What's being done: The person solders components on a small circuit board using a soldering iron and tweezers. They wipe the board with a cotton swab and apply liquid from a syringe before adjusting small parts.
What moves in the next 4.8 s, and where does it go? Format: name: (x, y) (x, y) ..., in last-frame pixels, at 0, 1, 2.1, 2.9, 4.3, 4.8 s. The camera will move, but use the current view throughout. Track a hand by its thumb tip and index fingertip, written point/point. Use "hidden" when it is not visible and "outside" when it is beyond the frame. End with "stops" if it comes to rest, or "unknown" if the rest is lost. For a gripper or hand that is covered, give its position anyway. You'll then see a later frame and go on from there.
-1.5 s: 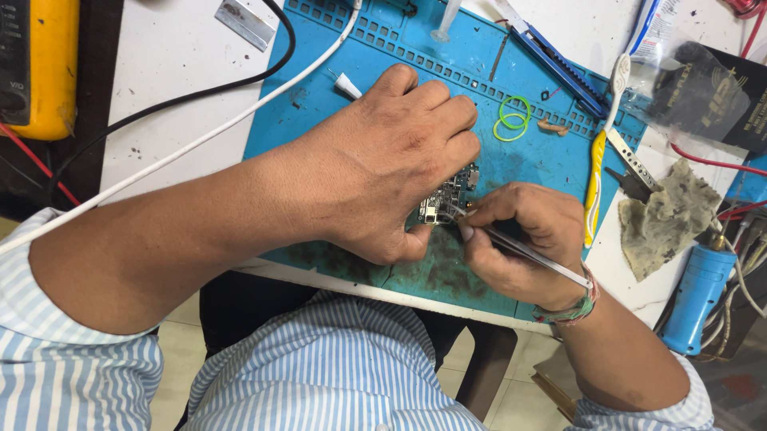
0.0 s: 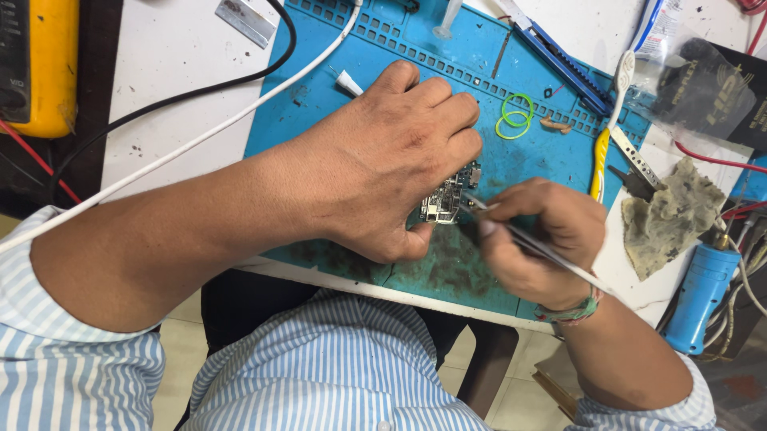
metal tweezers: (537, 245) (576, 212) (547, 225) (543, 232) (535, 235) (538, 237)
right hand: (493, 218)/(501, 215) (547, 182)/(548, 179) (492, 212)/(495, 203) (489, 218)/(487, 205) stops

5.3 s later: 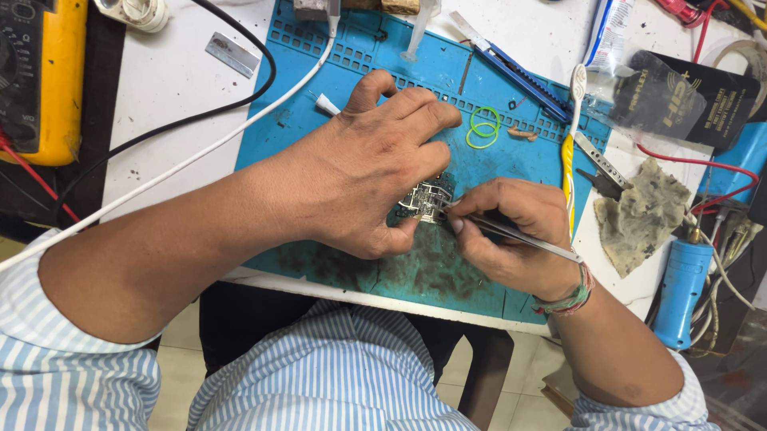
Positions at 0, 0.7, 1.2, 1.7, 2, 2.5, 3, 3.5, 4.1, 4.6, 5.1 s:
metal tweezers: (512, 236) (515, 231) (516, 234) (515, 237) (516, 235) (516, 235) (519, 237) (518, 236) (517, 235) (516, 238) (533, 232)
small circuit board: (424, 198) (425, 198) (423, 199) (422, 201) (426, 201) (430, 197) (428, 200) (428, 200) (427, 201) (426, 202) (442, 212)
white syringe with green stripe: (427, 8) (427, 8) (427, 8) (427, 8) (427, 8) (427, 8) (427, 8) (427, 8) (427, 8) (427, 8) (445, 7)
left hand: (400, 222)/(414, 167) (400, 225)/(415, 166) (398, 225)/(414, 167) (404, 228)/(422, 162) (408, 229)/(424, 162) (409, 228)/(425, 164) (407, 227)/(423, 164) (404, 228)/(420, 166) (403, 227)/(419, 166) (405, 227)/(418, 166) (424, 197)/(442, 137)
right hand: (463, 221)/(462, 210) (466, 220)/(463, 209) (468, 221)/(466, 212) (469, 221)/(468, 214) (468, 220)/(467, 210) (468, 221)/(466, 212) (470, 222)/(468, 213) (469, 222)/(468, 213) (467, 221)/(465, 213) (466, 225)/(466, 216) (477, 209)/(484, 199)

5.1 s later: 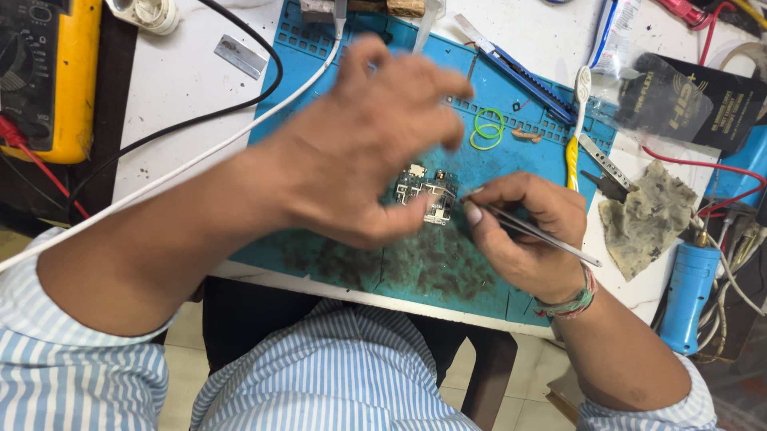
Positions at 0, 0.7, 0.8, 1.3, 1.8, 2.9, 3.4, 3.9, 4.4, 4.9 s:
metal tweezers: (529, 229) (537, 206) (533, 204) (558, 209) (582, 179) (589, 172) (589, 170) (587, 172) (605, 169) (535, 221)
small circuit board: (425, 195) (425, 195) (425, 195) (425, 195) (425, 195) (425, 195) (425, 195) (425, 195) (425, 195) (415, 218)
white syringe with green stripe: (433, 13) (449, 16) (448, 51) (455, 125) (448, 116) (448, 110) (444, 112) (444, 113) (420, 78) (402, 88)
left hand: (420, 197)/(435, 138) (424, 58)/(395, 42) (395, 75)/(375, 47) (414, 137)/(480, 60) (432, 129)/(442, 106) (426, 116)/(436, 97) (428, 121)/(433, 102) (429, 122)/(433, 103) (420, 101)/(426, 66) (394, 241)/(413, 181)
right hand: (473, 208)/(480, 199) (482, 184)/(495, 170) (484, 184)/(497, 171) (502, 184)/(512, 187) (550, 165)/(552, 150) (560, 156)/(557, 147) (561, 156)/(559, 147) (556, 157)/(554, 150) (574, 156)/(573, 145) (490, 218)/(486, 208)

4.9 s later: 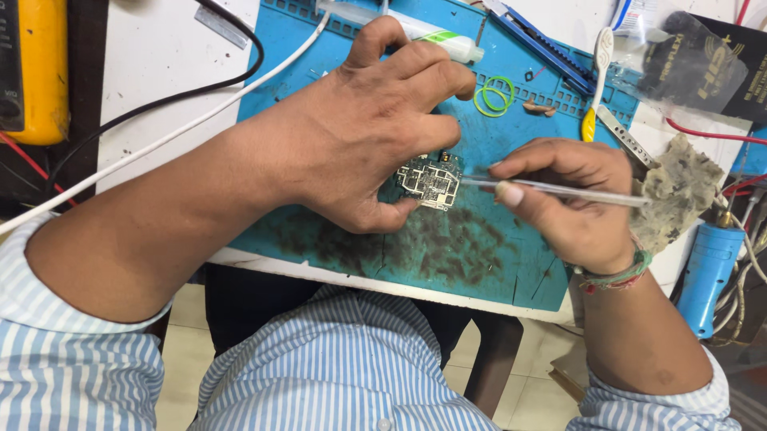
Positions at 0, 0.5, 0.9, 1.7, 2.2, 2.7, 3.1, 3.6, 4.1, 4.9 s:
metal tweezers: (557, 190) (532, 199) (527, 202) (529, 203) (527, 204) (532, 203) (527, 206) stops
right hand: (508, 187)/(504, 175) (482, 201)/(480, 189) stops

